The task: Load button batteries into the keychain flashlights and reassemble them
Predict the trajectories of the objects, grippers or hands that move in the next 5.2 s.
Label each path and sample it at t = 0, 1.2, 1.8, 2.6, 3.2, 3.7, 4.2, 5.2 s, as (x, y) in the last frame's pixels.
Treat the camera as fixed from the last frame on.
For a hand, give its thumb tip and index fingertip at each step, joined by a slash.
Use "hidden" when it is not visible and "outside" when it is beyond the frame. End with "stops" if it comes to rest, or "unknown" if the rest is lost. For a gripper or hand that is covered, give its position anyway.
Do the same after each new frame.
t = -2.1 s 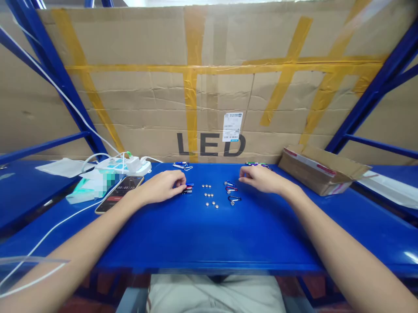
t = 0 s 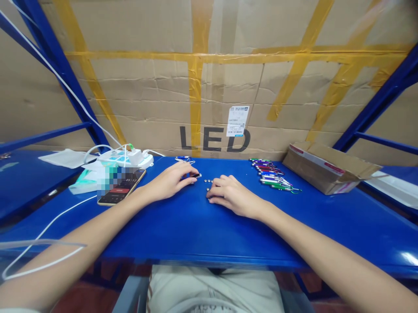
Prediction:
black flashlight body: (195, 176) (200, 181) (202, 182) (205, 185) (203, 182) (202, 177) (200, 179) (206, 186)
silver button battery: (208, 198) (215, 181) (212, 183) (209, 185) hidden hidden hidden hidden
silver button battery: (219, 202) (219, 202) (219, 202) (219, 202) (219, 202) (218, 201) (218, 201) (211, 184)
left hand: (197, 179)/(198, 177) (204, 186)/(204, 183) (207, 187)/(206, 184) (210, 190)/(208, 187) (207, 187)/(208, 183) (203, 184)/(207, 174) (203, 182)/(204, 181) (209, 190)/(209, 185)
right hand: (209, 199)/(208, 201) (216, 178)/(220, 179) (212, 184)/(213, 181) (209, 186)/(212, 185) (218, 184)/(218, 185) (217, 203)/(220, 202) (217, 202)/(221, 202) (213, 185)/(214, 183)

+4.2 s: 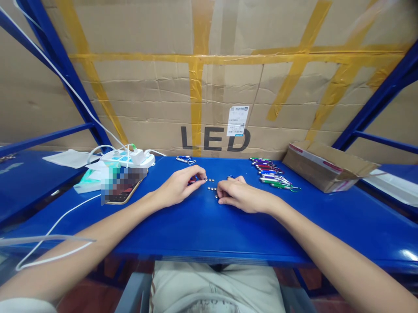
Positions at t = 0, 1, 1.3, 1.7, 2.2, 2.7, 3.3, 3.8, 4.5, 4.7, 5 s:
black flashlight body: (201, 178) (207, 184) (207, 184) (207, 185) (207, 184) (205, 180) (203, 178) (202, 177) (207, 180) stops
silver button battery: (219, 199) (213, 182) (212, 184) (212, 185) (211, 185) hidden hidden hidden hidden hidden hidden
silver button battery: (216, 197) (216, 197) (216, 197) (216, 197) (216, 197) (216, 197) (216, 197) (216, 196) (214, 178) stops
left hand: (204, 181)/(206, 179) (210, 189)/(210, 183) (210, 189)/(212, 183) (210, 189)/(211, 184) (210, 189)/(212, 185) (209, 185)/(210, 181) (207, 182)/(208, 178) (205, 182)/(207, 177) (210, 186)/(211, 182) stops
right hand: (218, 200)/(222, 200) (214, 183)/(215, 182) (210, 186)/(214, 182) (209, 187)/(214, 184) (208, 188)/(212, 186) (214, 185)/(212, 182) (215, 188)/(216, 189) (216, 196)/(220, 198) (217, 179)/(214, 177) (214, 180)/(215, 179) (213, 183)/(214, 180)

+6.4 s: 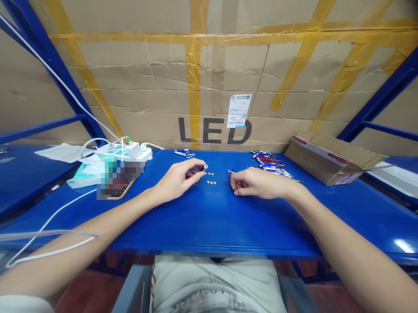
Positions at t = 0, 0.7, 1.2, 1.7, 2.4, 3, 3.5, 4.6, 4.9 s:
black flashlight body: (201, 168) (204, 172) (206, 175) stops
flashlight end cap with ring: (234, 190) (218, 171) (214, 174) stops
left hand: (205, 173)/(207, 167) (206, 177)/(209, 172) (207, 179)/(211, 174) (207, 179)/(210, 177) (206, 180)/(210, 177) (206, 177)/(211, 173) (210, 180)/(212, 178) (209, 177)/(210, 184) (209, 179)/(212, 181)
right hand: (237, 193)/(238, 193) (221, 170)/(221, 172) (218, 173)/(218, 174) (215, 173)/(217, 176) (214, 176)/(217, 184) (213, 174)/(218, 182) (219, 176)/(216, 178) (217, 180)/(212, 180) (216, 177)/(214, 180)

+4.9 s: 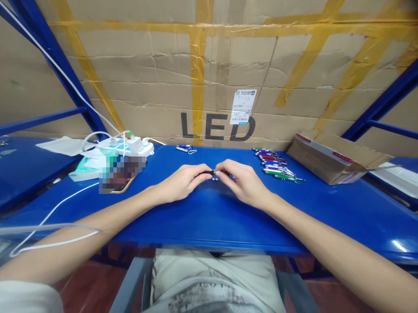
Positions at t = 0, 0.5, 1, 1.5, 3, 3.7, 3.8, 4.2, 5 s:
black carabiner clip: hidden hidden hidden hidden hidden (238, 181) (238, 181) (236, 183) (224, 169)
left hand: (212, 175)/(214, 177) (209, 174)/(212, 174) (212, 173)/(213, 179) (209, 178)/(213, 176) (206, 176)/(208, 173) (204, 171)/(207, 167) (203, 171)/(208, 166) (205, 171)/(210, 168) (209, 172)/(213, 168)
right hand: (218, 173)/(216, 177) (213, 171)/(217, 175) (220, 174)/(215, 174) (213, 173)/(218, 178) (213, 174)/(219, 179) (232, 170)/(231, 171) (233, 177)/(235, 177) (239, 187)/(240, 184) (224, 170)/(225, 174)

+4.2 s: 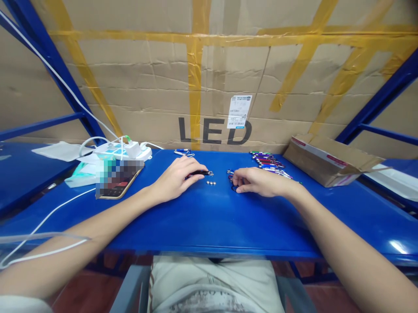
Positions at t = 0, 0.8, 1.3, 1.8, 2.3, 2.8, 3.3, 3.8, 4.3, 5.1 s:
black flashlight body: (202, 173) (204, 173) (207, 175) (207, 176) (209, 175) (210, 178) (211, 179) (211, 178) (208, 172) (198, 187)
flashlight end cap with ring: (210, 173) (211, 173) (212, 175) (212, 177) (213, 175) (216, 177) (215, 180) (215, 179) (213, 172) (204, 187)
black carabiner clip: (234, 187) (222, 173) (215, 174) (215, 175) (217, 173) (219, 173) (217, 175) (218, 175) (219, 172) (210, 187)
left hand: (202, 176)/(207, 172) (206, 176)/(210, 173) (211, 179)/(213, 175) (213, 179)/(214, 175) (212, 179)/(214, 174) (212, 181)/(216, 179) (208, 183)/(217, 179) (208, 182)/(215, 176) (205, 176)/(212, 170) (199, 187)/(199, 187)
right hand: (236, 191)/(237, 188) (222, 174)/(223, 178) (215, 179)/(218, 184) (215, 183)/(220, 189) (218, 181)/(223, 187) (220, 177)/(224, 183) (217, 179)/(222, 186) (218, 179)/(223, 185) (219, 177)/(221, 182) (214, 187)/(215, 192)

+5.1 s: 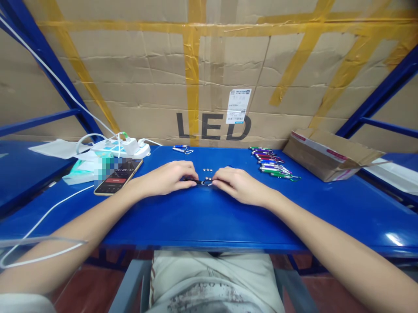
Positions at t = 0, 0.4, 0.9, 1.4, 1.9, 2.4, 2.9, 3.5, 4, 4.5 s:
black flashlight body: (197, 183) (197, 192) (202, 201) (198, 199) stops
red flashlight body: hidden hidden (185, 171) (188, 172) (193, 173) (199, 171) (203, 172) (206, 174) (204, 173) (203, 170)
flashlight end cap with ring: (202, 183) (204, 192) (209, 202) stops
black carabiner clip: (209, 183) (211, 191) (217, 201) stops
left hand: (197, 183)/(198, 183) (198, 195)/(198, 193) (204, 202)/(204, 202) (190, 173)/(187, 171) (193, 176)/(193, 174) (202, 175)/(202, 171) (204, 177)/(204, 172) (208, 178)/(208, 174) stops
right hand: (212, 182)/(214, 188) (218, 191)/(220, 197) (227, 169)/(228, 172) (221, 175)/(220, 175) (214, 178)/(214, 181) (218, 173)/(219, 176) (215, 174)/(212, 173) (211, 175)/(212, 173) (209, 179)/(209, 175) (215, 173)/(212, 170)

